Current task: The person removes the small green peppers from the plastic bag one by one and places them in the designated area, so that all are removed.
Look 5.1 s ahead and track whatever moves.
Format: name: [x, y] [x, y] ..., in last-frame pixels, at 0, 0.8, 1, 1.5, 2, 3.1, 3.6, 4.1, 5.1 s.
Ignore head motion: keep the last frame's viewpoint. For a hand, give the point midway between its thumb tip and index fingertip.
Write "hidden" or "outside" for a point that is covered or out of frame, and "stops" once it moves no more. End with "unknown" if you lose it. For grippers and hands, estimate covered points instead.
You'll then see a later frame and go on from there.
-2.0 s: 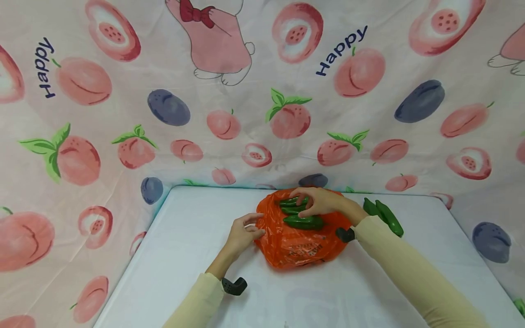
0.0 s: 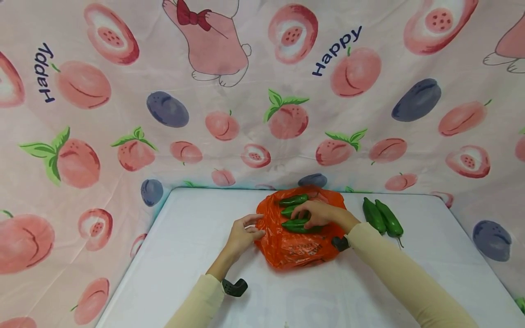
green pepper: [301, 226] [297, 216] [296, 213] [294, 208] [296, 197] [313, 192] [333, 193] [355, 192] [381, 212]
right hand: [299, 224] [295, 213] [294, 212] [292, 205] [293, 194] [313, 189] [332, 189] [354, 188] [380, 206]

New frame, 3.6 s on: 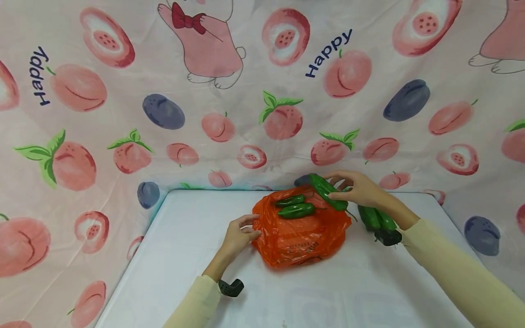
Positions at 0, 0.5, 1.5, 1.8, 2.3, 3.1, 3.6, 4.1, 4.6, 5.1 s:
green pepper: [328, 192] [349, 191] [375, 210] [373, 220] [368, 237] [365, 249] [364, 251] stops
right hand: [327, 189] [348, 187] [375, 204] [373, 216] [369, 232] [365, 243] stops

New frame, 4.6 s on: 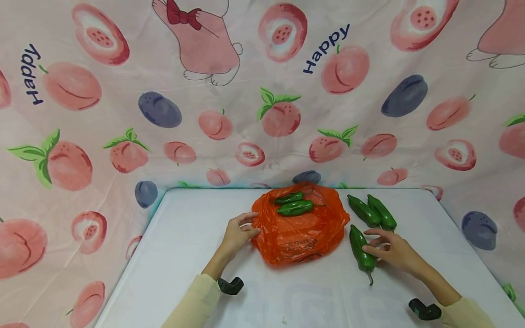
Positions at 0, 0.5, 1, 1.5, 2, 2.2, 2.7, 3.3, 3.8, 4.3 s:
right hand: [363, 242] [365, 242] [368, 236] [364, 222] [359, 215] [355, 212] [344, 207] [319, 203] [296, 202] [288, 202]

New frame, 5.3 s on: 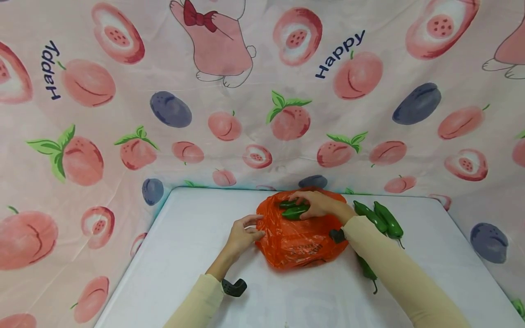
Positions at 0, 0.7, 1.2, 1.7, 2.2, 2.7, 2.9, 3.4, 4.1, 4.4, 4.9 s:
green pepper: [297, 212] [298, 218] [298, 220] [298, 220] [298, 220] [295, 215] [294, 213] [292, 207] [289, 201] [290, 200] [296, 197]
right hand: [296, 208] [295, 214] [296, 216] [296, 217] [295, 217] [293, 213] [291, 210] [290, 204] [286, 196] [287, 196] [294, 192]

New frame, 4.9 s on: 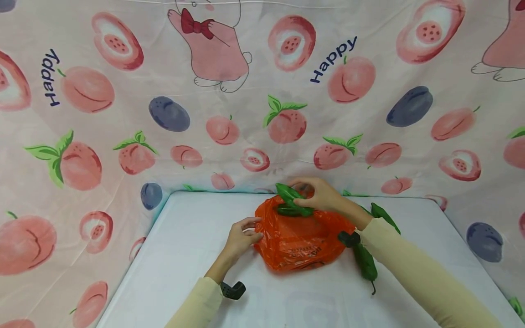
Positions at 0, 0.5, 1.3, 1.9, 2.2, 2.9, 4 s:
green pepper: [294, 199] [310, 198] [344, 204] [364, 216] [369, 224] [377, 239] [381, 255]
right hand: [291, 194] [308, 194] [342, 199] [364, 211] [369, 217] [377, 232] [380, 246]

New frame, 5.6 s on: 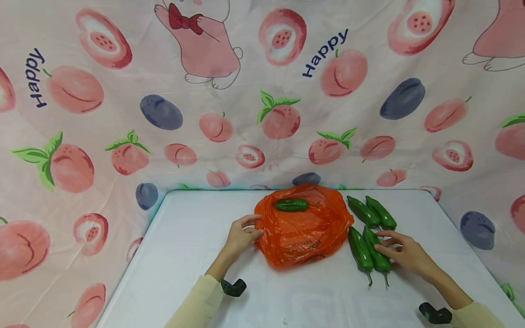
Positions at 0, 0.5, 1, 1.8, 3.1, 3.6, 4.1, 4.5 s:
right hand: [375, 241] [376, 240] [378, 238] [379, 227] [361, 210] [342, 204] [320, 201] [304, 201]

